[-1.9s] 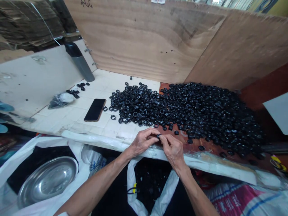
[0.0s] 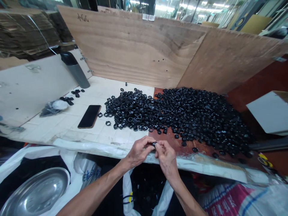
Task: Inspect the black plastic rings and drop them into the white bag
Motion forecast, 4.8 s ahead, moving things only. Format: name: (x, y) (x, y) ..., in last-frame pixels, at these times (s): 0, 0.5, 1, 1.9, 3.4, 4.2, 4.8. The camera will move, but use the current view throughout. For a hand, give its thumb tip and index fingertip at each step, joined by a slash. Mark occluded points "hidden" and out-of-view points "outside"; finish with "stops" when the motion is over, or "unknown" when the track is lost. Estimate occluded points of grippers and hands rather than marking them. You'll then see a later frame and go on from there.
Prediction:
black plastic ring: hidden hidden (153, 131) (154, 135) (155, 139) hidden hidden
left hand: (154, 147)/(156, 144) (152, 133)/(153, 133) (153, 134)/(153, 129) (155, 138)/(156, 133) (155, 141)/(158, 137) (149, 133)/(143, 125) (146, 140)/(142, 127)
right hand: (156, 144)/(155, 147) (160, 134)/(159, 131) (160, 135)/(158, 130) (159, 135)/(159, 131) (157, 139)/(157, 140) (160, 142)/(162, 135) (170, 134)/(180, 127)

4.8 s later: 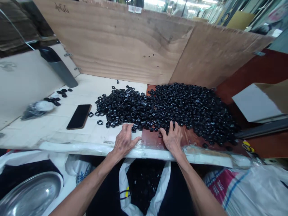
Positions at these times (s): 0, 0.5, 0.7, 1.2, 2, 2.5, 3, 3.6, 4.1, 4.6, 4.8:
black plastic ring: hidden (144, 144) (144, 144) (149, 140) (154, 141) (150, 143) (145, 144) (143, 142) (142, 141) (142, 155) (142, 158)
left hand: (139, 136)/(134, 124) (136, 139)/(135, 135) (144, 146)/(144, 140) (145, 141)/(148, 137) (148, 140)/(148, 137) (147, 145)/(149, 139) (146, 147)/(147, 142) (145, 146)/(146, 141) (144, 144)/(145, 140) (141, 159)/(146, 152) (139, 166)/(146, 160)
right hand: (162, 128)/(172, 121) (155, 137)/(159, 132) (152, 145)/(151, 140) (156, 141)/(154, 136) (155, 142)/(154, 139) (151, 144)/(151, 140) (148, 145)/(148, 145) (148, 144)/(148, 149) (146, 145)/(147, 146) (147, 153)/(147, 156) (145, 156)/(146, 168)

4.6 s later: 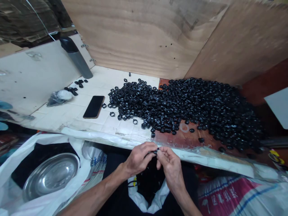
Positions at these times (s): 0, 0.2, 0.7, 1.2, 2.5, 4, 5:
black plastic ring: (156, 152) (155, 154) (152, 161) hidden hidden hidden hidden
black plastic ring: hidden hidden hidden (145, 126) (154, 138) (155, 137) (153, 148)
left hand: (152, 154)/(158, 149) (150, 161)/(158, 157) (149, 164)/(154, 160) (144, 130)/(146, 124) (155, 141)/(158, 135) (153, 140)/(155, 135) (153, 150)/(155, 144)
right hand: (159, 150)/(158, 152) (157, 152)/(157, 164) (156, 153)/(157, 159) (155, 135)/(154, 136) (160, 139)/(159, 136) (157, 141)/(156, 141) (158, 147)/(155, 149)

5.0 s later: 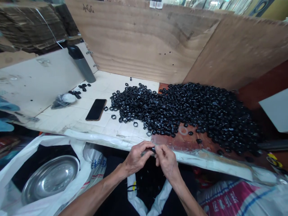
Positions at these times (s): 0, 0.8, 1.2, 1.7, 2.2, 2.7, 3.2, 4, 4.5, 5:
left hand: (153, 152)/(155, 146) (153, 155)/(156, 149) (149, 137)/(149, 134) (151, 136)/(152, 131) (149, 135)/(151, 130) (149, 135)/(150, 130) (150, 136)/(150, 131) stops
right hand: (157, 149)/(155, 151) (158, 152)/(157, 155) (159, 137)/(155, 134) (157, 137)/(156, 132) (158, 135)/(159, 131) (153, 136)/(152, 132) (154, 135)/(152, 131) (153, 135)/(150, 135) (153, 134)/(153, 128) (153, 135)/(152, 135)

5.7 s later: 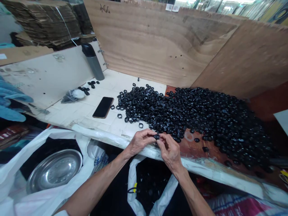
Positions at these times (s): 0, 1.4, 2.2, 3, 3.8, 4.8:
black plastic ring: (157, 137) (158, 150) (160, 160) hidden hidden hidden
black plastic ring: hidden hidden hidden (156, 133) (158, 139) (159, 141)
left hand: (156, 139)/(157, 136) (158, 153)/(160, 148) (156, 162)/(161, 157) (157, 137)/(157, 131) (157, 143)/(158, 138) (158, 145)/(160, 140)
right hand: (159, 140)/(157, 137) (163, 149)/(159, 153) (162, 158)/(162, 164) (164, 140)/(163, 138) (161, 142)/(159, 138) (163, 143)/(160, 141)

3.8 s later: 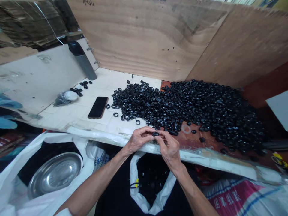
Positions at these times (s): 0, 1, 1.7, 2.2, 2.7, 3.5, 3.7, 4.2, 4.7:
black plastic ring: (155, 134) (156, 136) (155, 136) (157, 150) hidden hidden hidden hidden hidden
black plastic ring: hidden hidden hidden (155, 130) (154, 130) (154, 132) (154, 132) (157, 133) (159, 135)
left hand: (155, 138)/(155, 133) (156, 139)/(157, 135) (156, 139)/(157, 135) (157, 154)/(159, 149) (154, 132)/(154, 129) (155, 135)/(158, 130) (155, 136)/(158, 130) (157, 137)/(158, 130) (158, 138)/(159, 134)
right hand: (158, 137)/(157, 133) (160, 137)/(158, 135) (159, 140)/(158, 140) (161, 148)/(161, 150) (165, 131)/(165, 129) (162, 133)/(162, 130) (159, 135)/(160, 131) (161, 135)/(160, 132) (160, 136)/(159, 134)

